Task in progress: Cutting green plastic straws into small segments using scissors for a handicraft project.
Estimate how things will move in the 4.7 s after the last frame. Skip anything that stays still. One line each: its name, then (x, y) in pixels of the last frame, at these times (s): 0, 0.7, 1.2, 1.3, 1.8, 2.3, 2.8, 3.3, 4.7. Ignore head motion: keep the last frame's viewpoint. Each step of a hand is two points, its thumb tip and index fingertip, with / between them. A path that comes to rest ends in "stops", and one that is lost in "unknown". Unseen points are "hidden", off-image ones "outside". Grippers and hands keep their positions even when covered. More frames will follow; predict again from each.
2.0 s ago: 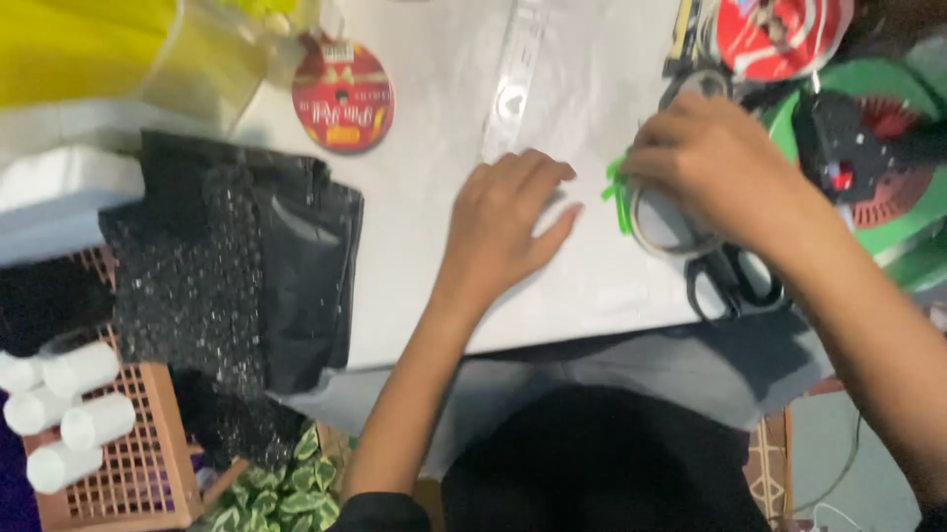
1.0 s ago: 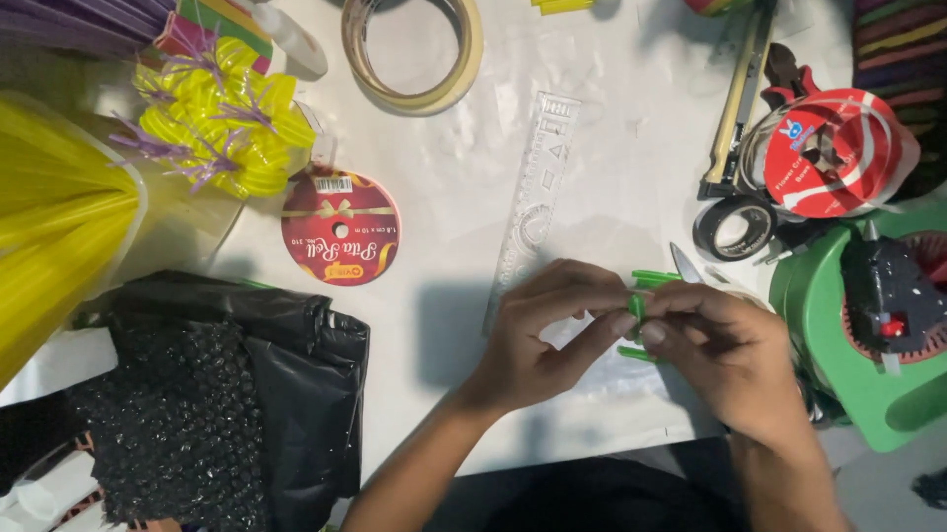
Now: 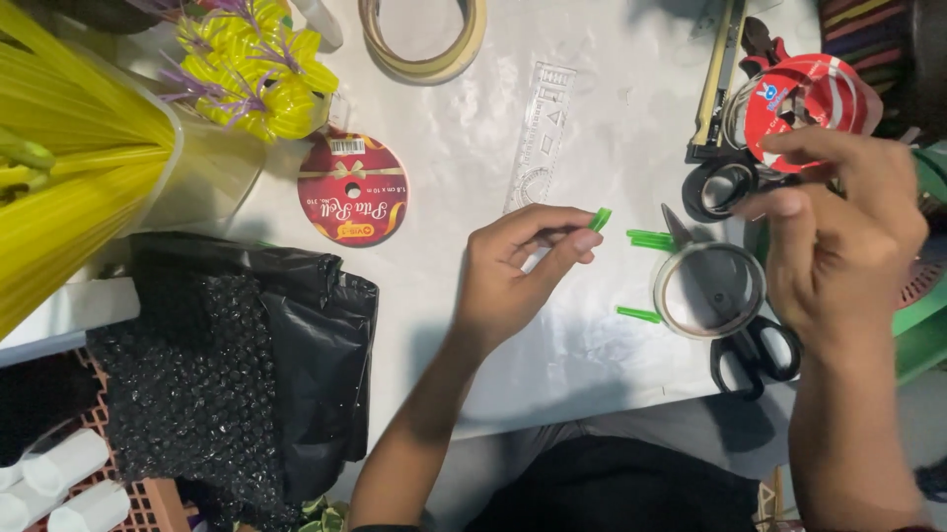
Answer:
thin white tape roll: (709, 291) (709, 291) (709, 291) (709, 291) (709, 291) (709, 291) (709, 291) (709, 291) (792, 109)
short green straw segment: (598, 222) (616, 238) (625, 258) (628, 262) (621, 266) (622, 219) (599, 247) (567, 222) (557, 214)
left hand: (590, 241)/(593, 226) (607, 253)/(611, 236) (612, 261)/(621, 252) (609, 264)/(624, 257) (602, 267)/(611, 262) (524, 234)/(520, 185) (585, 257)/(580, 215) (566, 236)/(559, 224) (555, 229)/(548, 219)
right hand: (783, 196)/(744, 208) (623, 240)/(618, 223) (626, 261)/(626, 254) (628, 258)/(634, 256) (629, 263)/(632, 260) (655, 211)/(655, 214) (612, 262)/(615, 224) (778, 356)/(780, 323) (800, 191)/(811, 162)

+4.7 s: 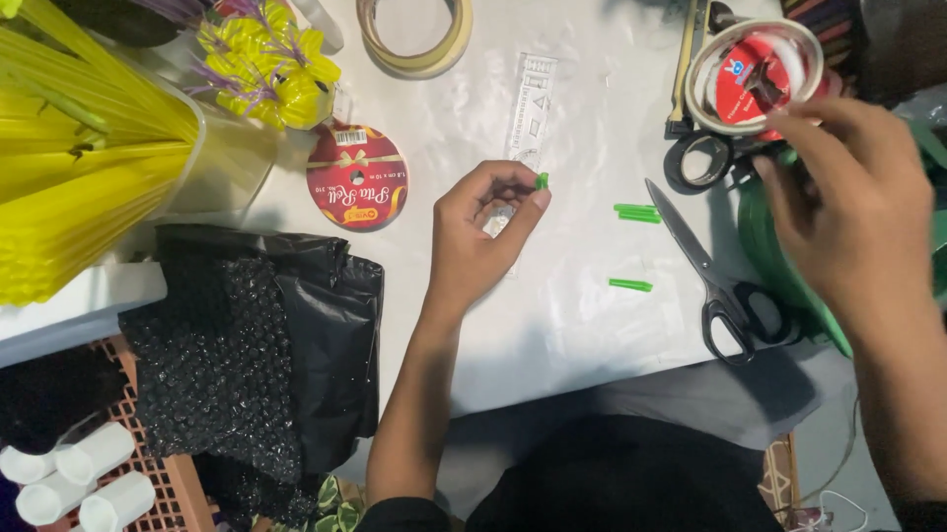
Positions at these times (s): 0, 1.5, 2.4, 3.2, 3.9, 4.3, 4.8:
black-handled scissors: (713, 281) (725, 225) (699, 195) (614, 309) (615, 312) (683, 283) (632, 326)
short green straw segment: (542, 182) (586, 236) (553, 198) (547, 200) (534, 198) (543, 213) (514, 217)
left hand: (541, 195)/(534, 187) (595, 251)/(581, 223) (554, 218)/(562, 213) (557, 226)/(566, 244) (545, 228)/(549, 239) (541, 241)/(530, 264) (558, 232)/(547, 215)
right hand: (768, 149)/(774, 120) (641, 312)/(667, 279) (608, 264)/(633, 234) (615, 396)/(595, 366) (623, 388)/(588, 359) (662, 361)/(625, 329) (693, 366)/(626, 405)

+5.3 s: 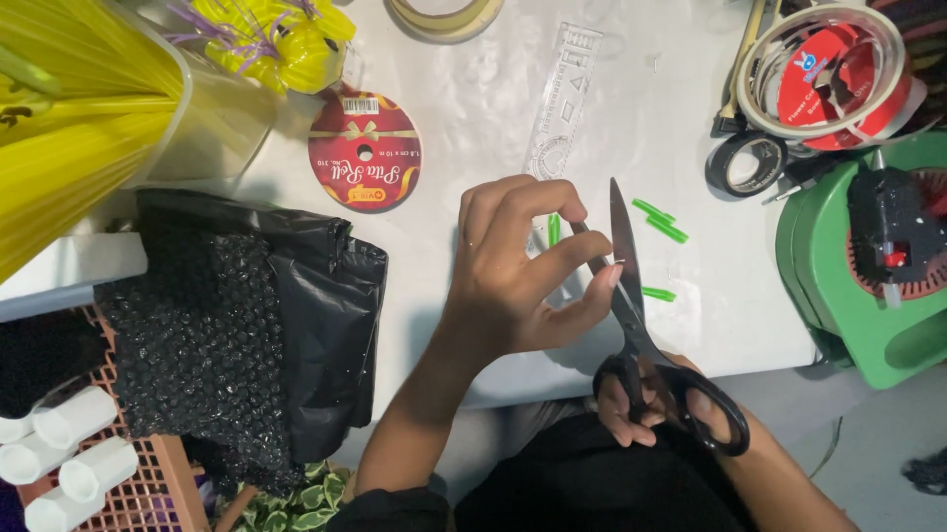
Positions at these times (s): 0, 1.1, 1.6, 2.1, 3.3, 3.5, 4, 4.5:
black-handled scissors: (641, 340) (644, 334) (646, 346) (633, 358) (638, 350) (645, 346) (643, 349) (613, 357)
left hand: (612, 257)/(599, 255) (606, 241)/(600, 246) (605, 272)/(600, 249) (634, 304)/(629, 290) (621, 293)/(609, 305) (593, 297)/(594, 305) (364, 496)/(376, 496) (400, 487)/(391, 481)
right hand: (695, 396)/(625, 411) (692, 396)/(620, 400) (728, 433)/(609, 406) (758, 466)/(582, 409) (751, 446)/(589, 410) (755, 448)/(599, 408) (722, 459)/(604, 410) (596, 432)/(667, 339)

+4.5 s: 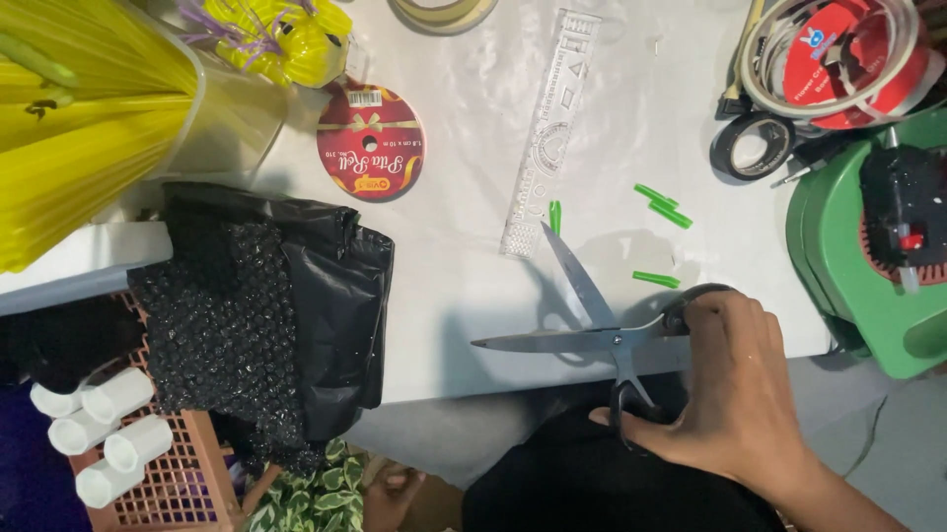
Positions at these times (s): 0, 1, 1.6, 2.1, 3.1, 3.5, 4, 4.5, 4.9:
black-handled scissors: (621, 341) (633, 330) (743, 313) (708, 312) (718, 183) (706, 139) (672, 274) (643, 281) (645, 281)
short green straw segment: (555, 220) (555, 220) (555, 220) (566, 206) (617, 238) (625, 201) (583, 153) (603, 180) (610, 189)
left hand: (419, 473)/(410, 468) (592, 279)/(501, 256) (522, 238)/(487, 235) (552, 216)/(547, 241) (613, 262)/(609, 272) (612, 223)/(618, 237) (585, 186)/(577, 210) (609, 215)/(600, 232) (615, 224)/(604, 242)
right hand: (604, 416)/(677, 324) (641, 381)/(717, 307) (703, 410)/(719, 309) (687, 415)/(686, 327) (619, 248)/(657, 225) (626, 207)/(651, 176) (667, 355)/(652, 334) (639, 355)/(631, 359) (643, 354)/(636, 362)

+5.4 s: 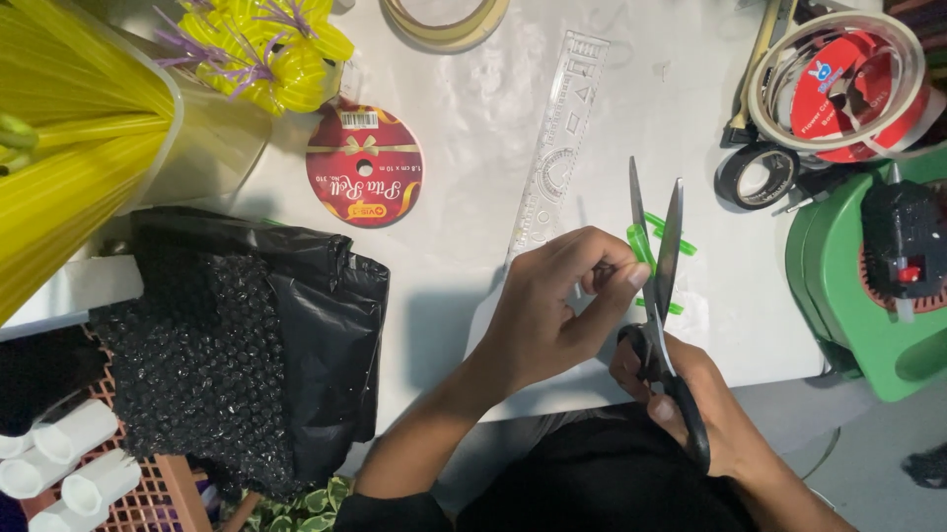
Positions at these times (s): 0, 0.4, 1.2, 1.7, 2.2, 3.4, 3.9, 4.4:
black-handled scissors: (656, 322) (655, 321) (654, 329) (659, 331) (657, 334) (658, 346) (659, 340) (655, 324)
short green straw segment: (641, 250) (640, 252) (636, 265) (640, 270) (637, 278) (639, 296) (641, 297) (646, 285)
left hand: (634, 273)/(622, 288) (635, 273)/(621, 288) (632, 274)/(619, 293) (637, 281)/(623, 300) (630, 289)/(617, 300) (626, 309)/(612, 320) (633, 309)/(625, 316) (634, 282)/(631, 300)
right hand: (651, 394)/(638, 392) (653, 388)/(651, 391) (652, 401)/(652, 398) (657, 400)/(651, 396) (655, 401)/(653, 396) (657, 408)/(660, 405) (658, 404)/(660, 397) (639, 387)/(638, 382)

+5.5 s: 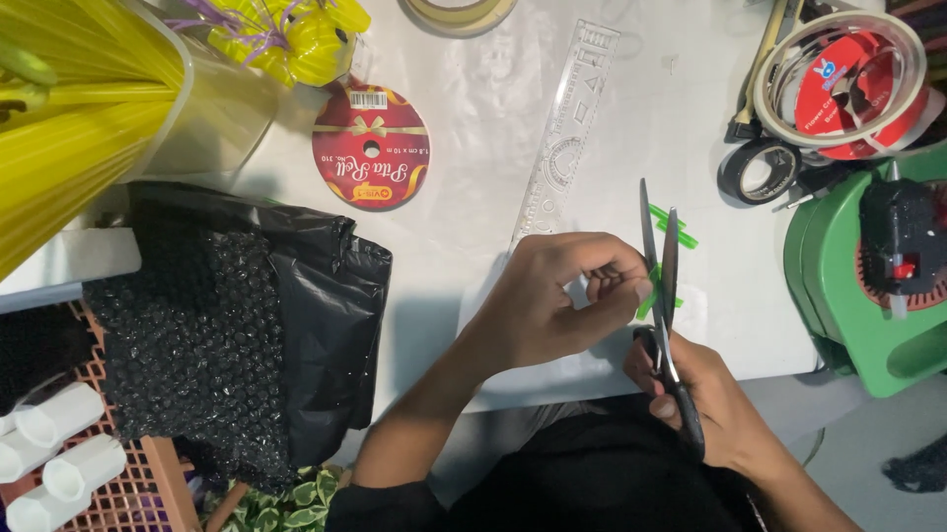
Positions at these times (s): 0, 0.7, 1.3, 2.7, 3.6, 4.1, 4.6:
black-handled scissors: (661, 331) (661, 333) (663, 319) (720, 329) (780, 292) (707, 343) (675, 354)
short green straw segment: (650, 296) (640, 303) (655, 279) (655, 275) (657, 314) (648, 284) (650, 293)
left hand: (637, 289)/(630, 306) (630, 292)/(621, 310) (650, 266)/(644, 281) (638, 279)/(633, 287) (646, 312)/(642, 320) (632, 286)/(623, 294) (627, 297)/(624, 308)
right hand: (662, 392)/(656, 388) (654, 387)/(657, 387) (645, 371)/(651, 374) (711, 392)/(684, 376) (675, 317)/(709, 310) (699, 424)/(663, 390) (697, 429)/(666, 415)

